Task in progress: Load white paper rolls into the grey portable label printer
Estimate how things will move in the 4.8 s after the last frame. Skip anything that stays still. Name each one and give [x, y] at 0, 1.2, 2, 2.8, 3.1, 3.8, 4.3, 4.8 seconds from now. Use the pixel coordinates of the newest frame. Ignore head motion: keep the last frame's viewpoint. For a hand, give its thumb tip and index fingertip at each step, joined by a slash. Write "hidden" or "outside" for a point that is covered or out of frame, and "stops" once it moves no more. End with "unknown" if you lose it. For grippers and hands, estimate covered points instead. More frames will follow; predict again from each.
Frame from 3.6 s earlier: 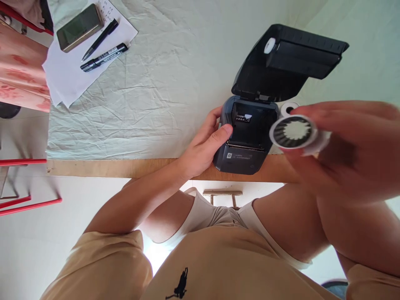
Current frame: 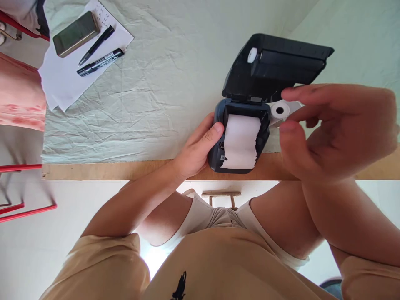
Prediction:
thin white paper roll with wide black core: [242, 136] [364, 85] [325, 98] stops
thick white paper roll with narrow core: [279, 112] [279, 112] [279, 112] [289, 116] [276, 122] [244, 139] [243, 143] [239, 155]
left hand: [229, 121]/[235, 124] [235, 118]/[232, 127] [234, 120]/[235, 124] [229, 121]/[235, 123] [229, 130]/[237, 121] [231, 132]/[236, 118] [237, 161]/[223, 97] [233, 165]/[221, 97]
right hand: [283, 118]/[272, 115] [348, 75]/[329, 82] [289, 121]/[306, 86] [274, 126]/[285, 91] unknown

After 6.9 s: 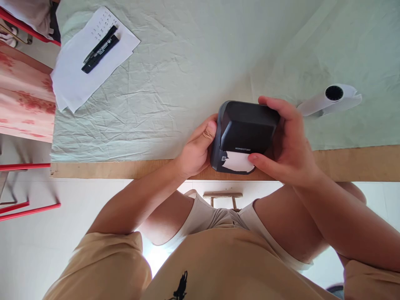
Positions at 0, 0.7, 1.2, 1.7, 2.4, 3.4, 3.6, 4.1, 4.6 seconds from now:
thin white paper roll with wide black core: [326, 99] [326, 99] [326, 99] [326, 99] [326, 99] [326, 99] [326, 99] [311, 101] [301, 102]
thick white paper roll with narrow core: [238, 162] [245, 149] [246, 139] [247, 136] [323, 126] [283, 115] stops
left hand: [231, 113]/[234, 129] [237, 134]/[237, 123] [235, 136]/[237, 122] [234, 135]/[239, 123] [234, 124]/[234, 112] [232, 126]/[234, 114] [232, 126]/[233, 114] [230, 128]/[232, 112] [226, 129]/[234, 112]
right hand: [246, 156]/[260, 100] [273, 137]/[280, 105] [273, 120]/[267, 124] [252, 135]/[245, 123] [275, 126]/[296, 125] [316, 104]/[343, 72] [299, 106]/[332, 67] [297, 118]/[296, 90] unknown

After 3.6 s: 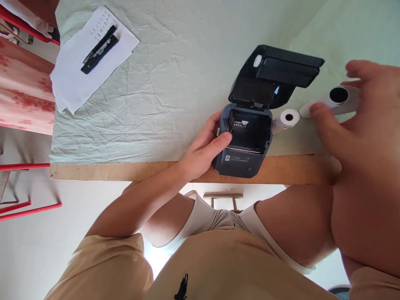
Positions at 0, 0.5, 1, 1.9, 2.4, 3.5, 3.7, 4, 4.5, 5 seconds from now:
thin white paper roll with wide black core: [329, 101] [317, 105] [301, 111] [260, 127] [251, 123] [255, 124] [257, 119] [259, 122] [249, 129] [245, 140]
left hand: [234, 130]/[234, 115] [232, 131]/[234, 114] [228, 132]/[236, 114] [230, 134]/[238, 115] [233, 132]/[238, 114] [234, 138]/[242, 114] [234, 138]/[243, 114] [232, 136]/[240, 115] [229, 137]/[238, 114] [237, 166]/[235, 114]
right hand: [302, 107]/[338, 67] [300, 120]/[299, 91] unknown

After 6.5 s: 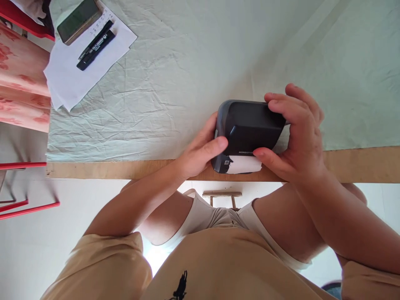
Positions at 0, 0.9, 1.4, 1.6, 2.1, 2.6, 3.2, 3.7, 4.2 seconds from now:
thin white paper roll with wide black core: [244, 165] [240, 162] [251, 138] [254, 141] hidden [328, 108] [327, 101] stops
thick white paper roll with narrow core: [286, 116] [286, 116] [286, 116] [286, 116] [286, 116] [286, 116] [286, 116] [288, 127] [284, 129]
left hand: [222, 145]/[240, 117] [214, 116]/[236, 109] [227, 130]/[239, 110] [229, 129]/[241, 113] [231, 122]/[241, 115] [234, 124]/[239, 120] [230, 123]/[239, 119] stops
right hand: [239, 145]/[257, 107] [245, 150]/[269, 110] [286, 116]/[276, 128] [269, 121]/[257, 134] [293, 121]/[282, 109] unknown

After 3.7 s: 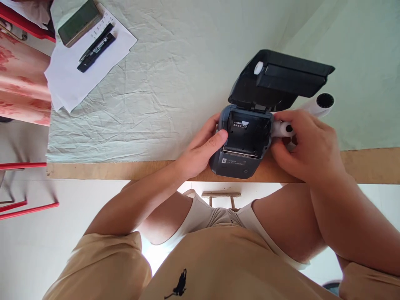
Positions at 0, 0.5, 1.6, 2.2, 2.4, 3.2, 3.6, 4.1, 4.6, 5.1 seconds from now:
thick white paper roll with narrow core: [283, 129] [280, 131] [294, 133] [247, 134] [245, 137] [241, 160] [237, 167] [239, 164] [236, 162] [243, 138]
left hand: [226, 129]/[236, 121] [225, 129]/[235, 124] [225, 126]/[235, 119] [222, 129]/[234, 120] [222, 127]/[234, 120] [239, 170]/[223, 97] [230, 149]/[233, 122] [220, 125]/[238, 121] [222, 114]/[233, 127] [232, 128]/[233, 127]
right hand: [268, 135]/[265, 119] [263, 140]/[262, 114] [282, 140]/[270, 123] [253, 131]/[244, 137] [250, 136]/[244, 147] unknown

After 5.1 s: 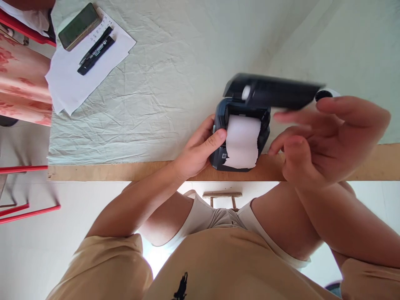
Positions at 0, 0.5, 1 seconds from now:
thick white paper roll with narrow core: [242, 137] [244, 139] [344, 101]
left hand: [232, 127]/[233, 126] [231, 132]/[236, 129] [224, 117]/[228, 117]
right hand: [283, 135]/[302, 94] [258, 127]/[248, 131] [324, 116]/[297, 100]

